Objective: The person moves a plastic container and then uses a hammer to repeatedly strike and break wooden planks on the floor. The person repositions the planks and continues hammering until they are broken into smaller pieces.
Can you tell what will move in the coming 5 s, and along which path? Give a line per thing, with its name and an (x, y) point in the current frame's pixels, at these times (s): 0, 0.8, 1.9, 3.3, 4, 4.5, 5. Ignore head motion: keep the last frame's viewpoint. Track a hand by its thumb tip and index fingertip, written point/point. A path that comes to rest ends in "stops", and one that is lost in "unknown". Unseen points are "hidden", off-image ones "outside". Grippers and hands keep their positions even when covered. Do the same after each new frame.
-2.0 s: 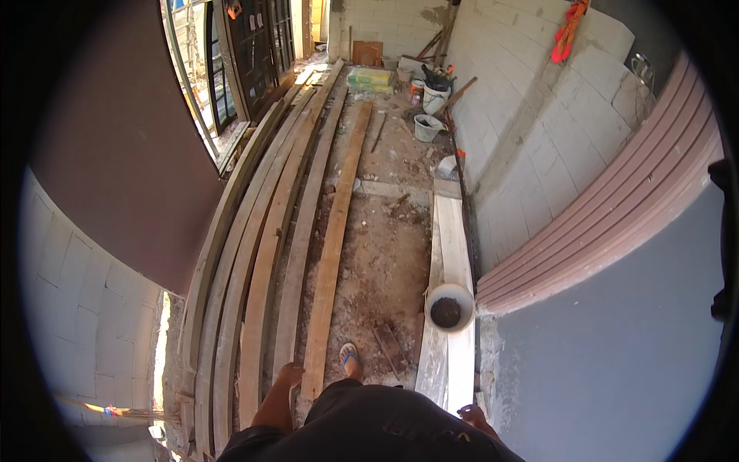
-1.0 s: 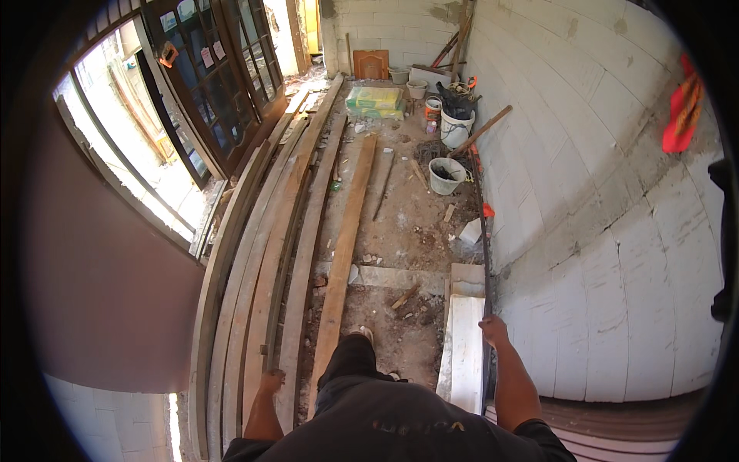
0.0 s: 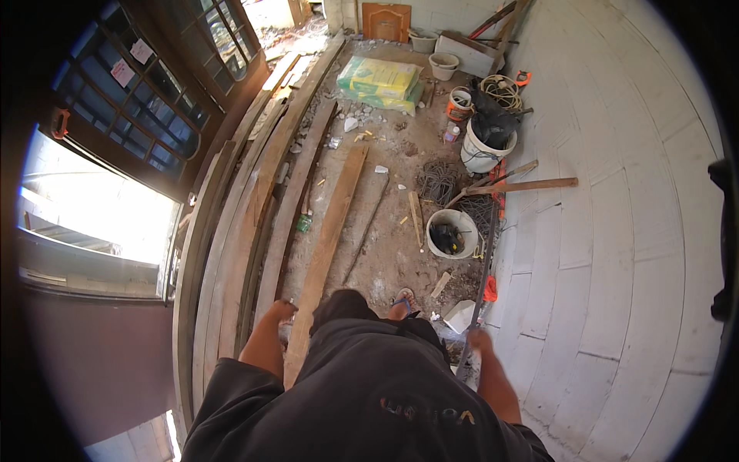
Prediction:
long reddish-brown wooden beam: (247, 214) (247, 214) (247, 214) (247, 214) (247, 214) (313, 79) (313, 89)
left hand: (296, 305)/(294, 307) (323, 128)/(322, 132) (338, 85)/(337, 89) (340, 28)/(339, 33) (347, 24)/(348, 27) (345, 49)/(352, 52) (334, 56)/(338, 61)
right hand: (467, 340)/(470, 340) (496, 220)/(496, 221) (410, 31)/(413, 33) (371, 2)/(373, 4) (345, 13)/(348, 16) (339, 38)/(341, 38) (342, 38)/(346, 37)

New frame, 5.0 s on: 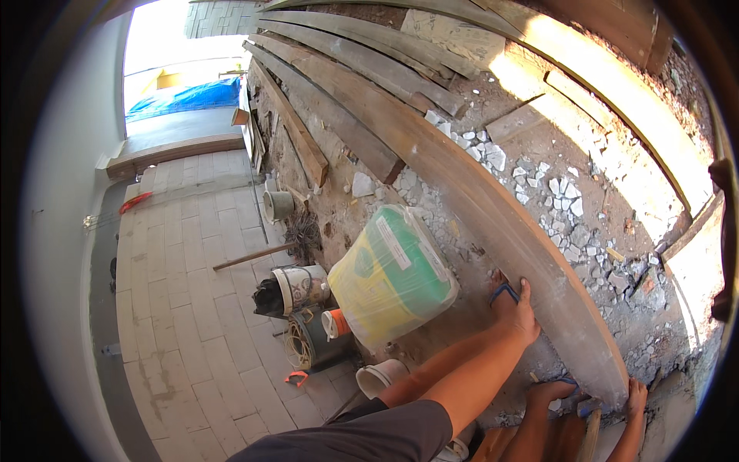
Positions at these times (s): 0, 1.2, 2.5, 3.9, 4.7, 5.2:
long reddish-brown wooden beam: (421, 148) (273, 103) (304, 80) stops
left hand: (525, 278)/(535, 279) (310, 321)/(332, 325) outside (351, 389)/(358, 376) (356, 408)/(364, 405) (301, 391)/(315, 378)
right hand: (635, 377)/(629, 389) (459, 240)/(517, 257) (577, 395)/(594, 385) unknown

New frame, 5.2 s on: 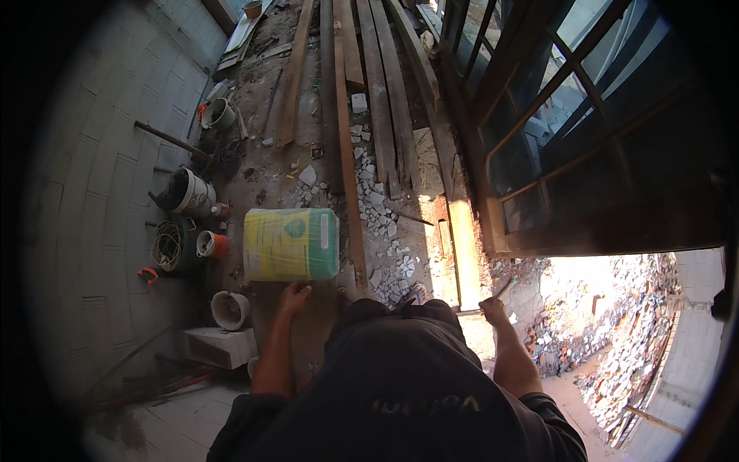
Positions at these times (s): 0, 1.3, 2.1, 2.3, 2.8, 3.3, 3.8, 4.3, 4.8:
left hand: (309, 288)/(306, 284) (302, 326)/(297, 325) (227, 339)/(229, 339) (231, 338)/(233, 338) (202, 286)/(203, 285) (182, 218)/(184, 222) (184, 170)/(186, 174) (186, 105)/(188, 108) (185, 92)/(186, 96)
right hand: (479, 303)/(482, 305) (466, 296)/(471, 294) (331, 259)/(343, 255) (331, 256)/(343, 255) (318, 216)/(329, 217) (252, 100)/(260, 101) (300, 126)/(308, 130) (258, 73)/(263, 75) (272, 34)/(278, 35)

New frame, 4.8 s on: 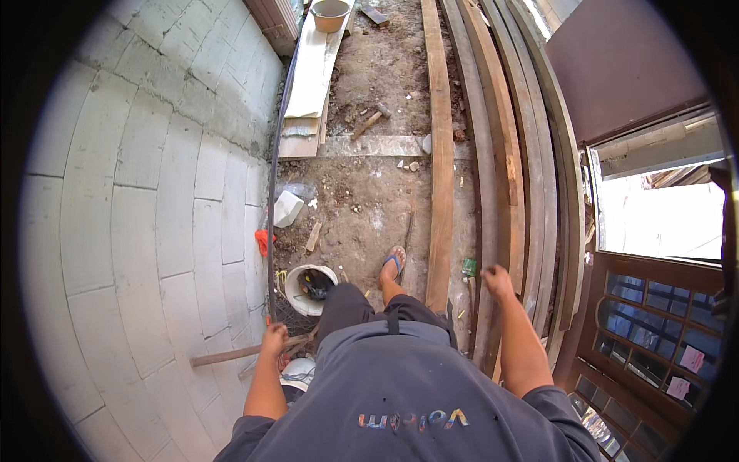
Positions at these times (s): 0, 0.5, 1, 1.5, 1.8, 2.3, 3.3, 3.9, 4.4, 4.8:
left hand: (286, 329)/(285, 326) (289, 218)/(289, 219) (330, 78)/(328, 79) (310, 83)/(305, 87) (341, 64)/(338, 68) (433, 33)/(432, 35) (409, 25)/(405, 28) (402, 15)/(402, 19) (428, 12)/(428, 16) (431, 15)/(431, 18)
right hand: (482, 273)/(486, 272) (475, 250)/(481, 256) (445, 211)/(449, 217) (470, 167)/(473, 174) (473, 146)/(476, 155) (449, 169)/(444, 181) (476, 100)/(477, 110) (466, 85)/(467, 97) (443, 99)/(441, 111) (445, 98)/(444, 106)

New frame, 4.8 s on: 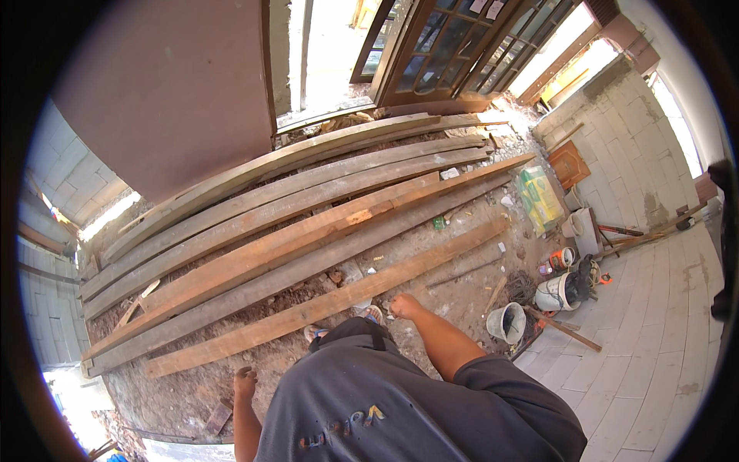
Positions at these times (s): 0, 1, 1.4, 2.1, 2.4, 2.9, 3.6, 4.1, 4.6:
left hand: (253, 372)/(251, 369) (269, 388)/(267, 386) (267, 394)/(264, 391) (322, 409)/(302, 393) (322, 418)/(304, 417) outside outside outside outside
right hand: (389, 310)/(391, 308) (296, 268)/(324, 268) (295, 338)/(321, 308) (318, 384)/(292, 385) (313, 413)/(269, 388) outside/(265, 444) outside outside outside

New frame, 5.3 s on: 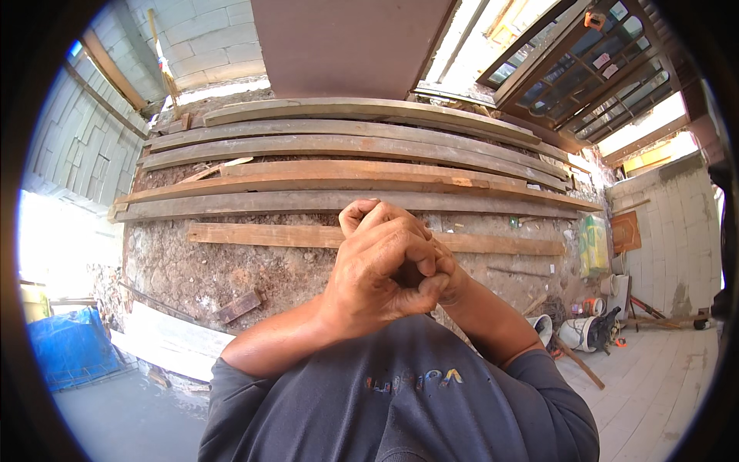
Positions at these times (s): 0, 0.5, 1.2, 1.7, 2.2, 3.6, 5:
short hammer with wooden handle: hidden hidden hidden hidden hidden (429, 299) (492, 350)
left hand: (444, 282)/(425, 268) (436, 264)/(437, 244) (435, 236)/(432, 208) (416, 235)/(416, 212) (322, 235)/(312, 229) (258, 334)/(254, 339) (305, 367)/(297, 358)
right hand: (438, 258)/(409, 274) (424, 256)/(411, 273) (433, 213)/(408, 246) (400, 231)/(398, 246) (444, 220)/(442, 235) (435, 303)/(436, 310) (477, 322)/(477, 322)

